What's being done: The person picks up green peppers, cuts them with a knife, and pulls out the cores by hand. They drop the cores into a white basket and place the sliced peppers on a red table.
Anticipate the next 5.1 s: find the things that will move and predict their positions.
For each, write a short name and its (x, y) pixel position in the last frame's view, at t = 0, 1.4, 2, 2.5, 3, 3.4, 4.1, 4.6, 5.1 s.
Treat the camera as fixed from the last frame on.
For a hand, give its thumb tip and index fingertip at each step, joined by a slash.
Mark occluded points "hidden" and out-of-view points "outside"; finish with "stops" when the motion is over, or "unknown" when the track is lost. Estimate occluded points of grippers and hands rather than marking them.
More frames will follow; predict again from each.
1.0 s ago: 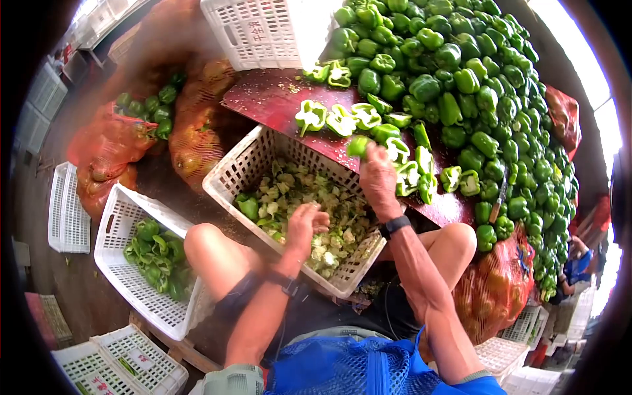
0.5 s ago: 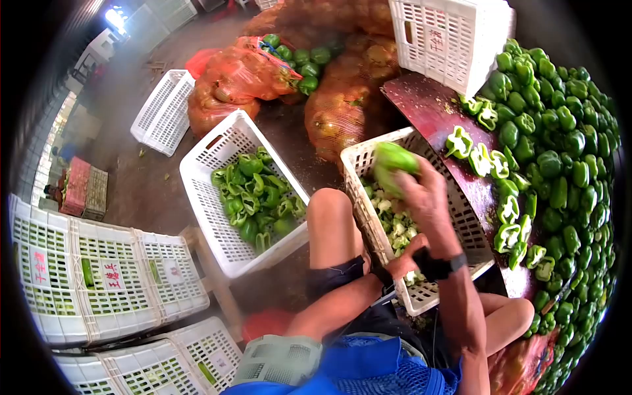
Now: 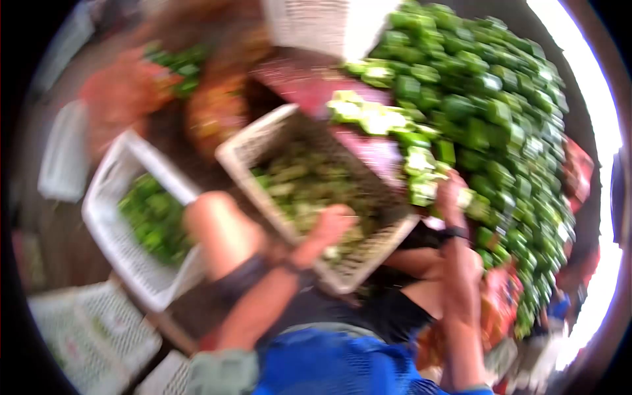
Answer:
green pepper half: (423, 189) (349, 209) (350, 215) (349, 211) hidden hidden hidden hidden hidden
green pepper half: (439, 203) (439, 203) (439, 203) (439, 203) (439, 203) (434, 202) (348, 212) (343, 230) (348, 214)
left hand: (351, 217)/(350, 218) (346, 191)/(358, 189) (343, 195)/(357, 190) (329, 193)/(342, 188) (330, 200)/(335, 202) (359, 219)/(357, 217) (340, 191)/(346, 184) (349, 202)/(355, 205) (340, 194)/(352, 188)
right hand: (438, 176)/(440, 171) (361, 207)/(366, 197) (380, 201)/(374, 197) (360, 209)/(355, 202) (348, 168)/(355, 163) (444, 200)/(449, 195) (356, 221)/(367, 203) (357, 215)/(361, 216) (383, 197)/(384, 191)

